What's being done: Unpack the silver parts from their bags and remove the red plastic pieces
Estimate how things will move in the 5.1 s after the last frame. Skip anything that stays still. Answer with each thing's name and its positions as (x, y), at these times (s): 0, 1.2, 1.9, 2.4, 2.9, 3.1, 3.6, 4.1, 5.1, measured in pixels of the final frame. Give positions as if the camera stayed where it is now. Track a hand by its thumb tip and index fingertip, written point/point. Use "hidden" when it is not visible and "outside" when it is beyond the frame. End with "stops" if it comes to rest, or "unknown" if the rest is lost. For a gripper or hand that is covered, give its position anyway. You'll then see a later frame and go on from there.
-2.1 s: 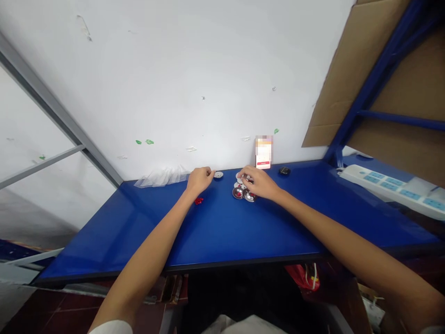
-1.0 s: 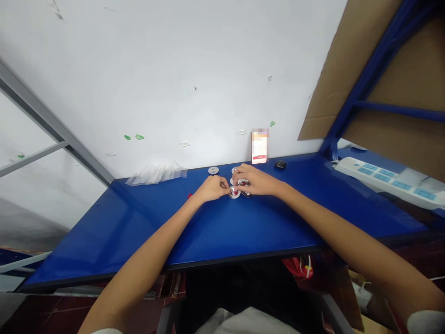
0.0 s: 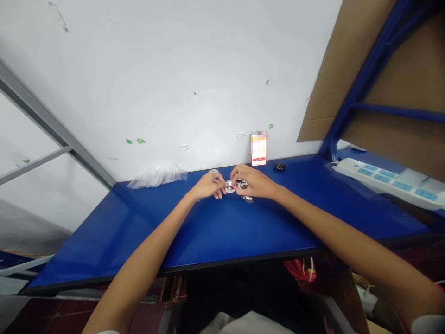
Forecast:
round silver metal part: (230, 186) (214, 172) stops
round silver metal part: (248, 199) (248, 199) (248, 199) (248, 199) (248, 199) (248, 199) (248, 199) (248, 196) (228, 180)
small red plastic piece: (234, 186) (231, 183) (210, 185) (197, 197) (196, 196) (196, 194) hidden hidden hidden
left hand: (231, 183)/(224, 185) (208, 167)/(206, 172) (212, 188)/(214, 186) (193, 207)/(198, 200) (195, 204)/(193, 196) (195, 202)/(193, 195) (212, 185)/(209, 185) (222, 185)/(220, 188) (227, 179)/(226, 183)
right hand: (237, 187)/(234, 188) (234, 185)/(232, 185) (231, 184)/(227, 183) (233, 184)/(229, 187) (234, 185)/(229, 187) (233, 185)/(229, 187) (246, 184)/(240, 184) (249, 195)/(249, 196) (227, 192)/(225, 176)

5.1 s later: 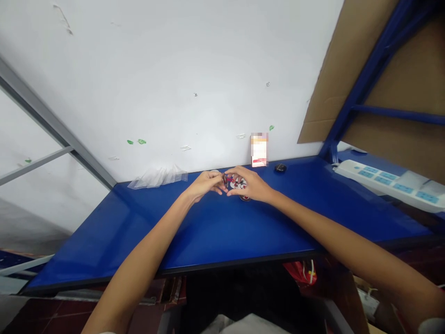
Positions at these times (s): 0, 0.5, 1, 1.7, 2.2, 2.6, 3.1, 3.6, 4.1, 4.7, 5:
round silver metal part: (228, 181) (233, 178) (232, 180) (229, 177) (213, 173) stops
round silver metal part: hidden (245, 195) (245, 195) (245, 195) (245, 195) (245, 195) (245, 195) (246, 195) (237, 179) stops
small red plastic piece: (226, 181) (218, 178) (194, 194) hidden hidden hidden hidden hidden hidden hidden hidden
left hand: (227, 180)/(226, 184) (213, 180)/(212, 183) (192, 195)/(191, 195) (228, 179)/(227, 182) (210, 173)/(208, 172) (212, 173)/(211, 173) (208, 172)/(209, 170) (217, 175)/(218, 175) (230, 180)/(231, 180) (234, 184)/(235, 181) (232, 185)/(231, 184)
right hand: (228, 193)/(225, 177) (228, 187)/(227, 173) (229, 188)/(226, 175) (228, 188)/(225, 172) (236, 177)/(232, 167) (238, 178)/(232, 176) (240, 179)/(234, 180) (244, 192)/(242, 193) (234, 174)/(240, 176) (233, 175)/(238, 177) (230, 177)/(238, 179)

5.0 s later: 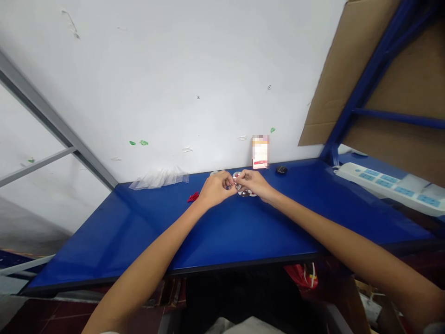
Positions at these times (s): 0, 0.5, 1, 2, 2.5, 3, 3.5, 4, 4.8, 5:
round silver metal part: (236, 182) (235, 182) (237, 178) (234, 181) (231, 185) (215, 173) stops
round silver metal part: hidden hidden hidden hidden hidden (243, 192) (243, 192) (243, 191) (236, 179) (234, 178)
small red plastic piece: (235, 183) (233, 182) (212, 179) (197, 195) hidden hidden hidden hidden hidden hidden
left hand: (233, 186)/(233, 185) (232, 188)/(233, 181) (213, 181)/(213, 182) (201, 196)/(195, 194) (230, 186)/(225, 191) (212, 175)/(210, 180) (211, 169)/(210, 177) (219, 176)/(216, 183) (234, 180)/(231, 181) (232, 182)/(231, 182)
right hand: (231, 179)/(239, 181) (232, 177)/(240, 180) (234, 174)/(244, 177) (233, 177)/(241, 179) (230, 180)/(237, 182) (233, 178)/(236, 179) (235, 177)/(237, 178) (247, 189)/(241, 189) (235, 181)/(235, 181) (232, 188)/(230, 174)

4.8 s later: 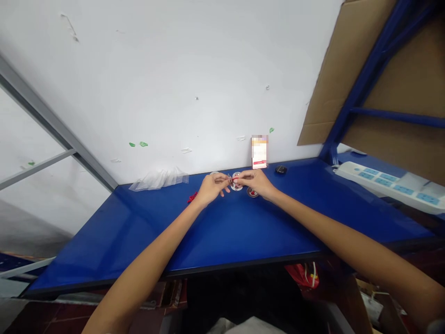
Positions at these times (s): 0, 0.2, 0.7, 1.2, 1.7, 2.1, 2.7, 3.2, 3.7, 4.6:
round silver metal part: (236, 180) (234, 178) (235, 178) (234, 181) (229, 181) (212, 171) (215, 174) stops
round silver metal part: hidden hidden hidden hidden hidden (236, 187) (236, 187) (234, 186) (231, 179) (235, 176)
small red plastic piece: (235, 180) (233, 181) (214, 176) (196, 195) hidden hidden hidden hidden hidden hidden
small red plastic piece: hidden hidden hidden hidden hidden hidden hidden hidden (231, 179) (195, 192)
left hand: (233, 181)/(231, 182) (231, 182)/(231, 183) (212, 178)/(211, 180) (194, 196)/(187, 194) (226, 181)/(225, 184) (212, 173)/(210, 176) (209, 175)/(208, 179) (218, 176)/(218, 182) (233, 181)/(232, 182) (192, 193)/(193, 192)
right hand: (234, 181)/(234, 181) (231, 189)/(229, 175) (232, 186)/(230, 174) (230, 190)/(229, 178) (230, 190)/(227, 175) (237, 178)/(233, 167) (242, 182)/(234, 182) (235, 183)/(233, 186) (233, 180)/(234, 179) (232, 182)/(232, 168)

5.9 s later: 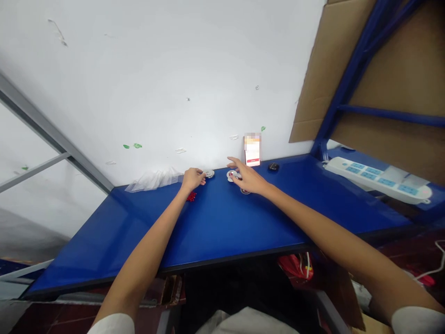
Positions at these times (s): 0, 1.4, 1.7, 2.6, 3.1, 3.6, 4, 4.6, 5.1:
round silver metal part: hidden (226, 176) (225, 179) (227, 178) (223, 175) (210, 172) stops
left hand: (208, 174)/(206, 174) (226, 178)/(224, 181) (224, 179)/(222, 182) (191, 177)/(185, 186) (221, 179)/(220, 181) (207, 174)/(204, 175) (207, 173)/(206, 179) (229, 180)/(227, 182) (225, 177)/(224, 180)
right hand: (233, 177)/(226, 160) (225, 184)/(223, 169) (224, 186)/(220, 173) (227, 184)/(223, 172) (224, 184)/(220, 168) (235, 176)/(228, 172) (235, 181)/(230, 181) (230, 173)/(229, 175) (225, 183)/(222, 174)

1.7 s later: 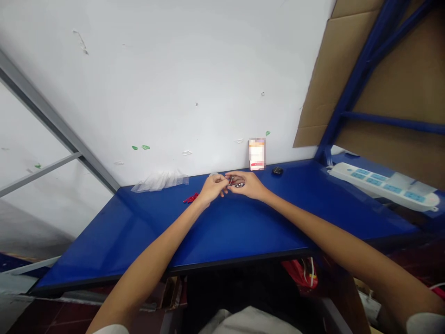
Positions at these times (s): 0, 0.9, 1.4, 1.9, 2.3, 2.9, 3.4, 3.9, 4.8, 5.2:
round silver metal part: (230, 181) (232, 180) (228, 177) (214, 174) (215, 174) (215, 174) (215, 174) (215, 174) hidden hidden
round silver metal part: hidden hidden hidden (236, 184) (236, 184) (233, 177) (230, 178) (233, 177) (228, 181) (222, 174)
small red plastic piece: hidden hidden hidden hidden hidden (235, 178) (230, 177) (215, 177) hidden hidden
left hand: (228, 181)/(226, 184) (195, 179)/(189, 187) (225, 181)/(225, 183) (212, 175)/(209, 177) (212, 175)/(210, 180) (233, 182)/(232, 184) (230, 179)/(229, 181) (212, 177)/(211, 180) (222, 185)/(223, 188) (220, 176)/(218, 179)
right hand: (229, 188)/(225, 175) (231, 186)/(228, 174) (229, 186)/(225, 170) (239, 178)/(233, 174) (239, 183)/(234, 183) (235, 175)/(233, 177) (230, 184)/(227, 176) (231, 185)/(228, 172) (228, 188)/(224, 176) (233, 182)/(230, 166)

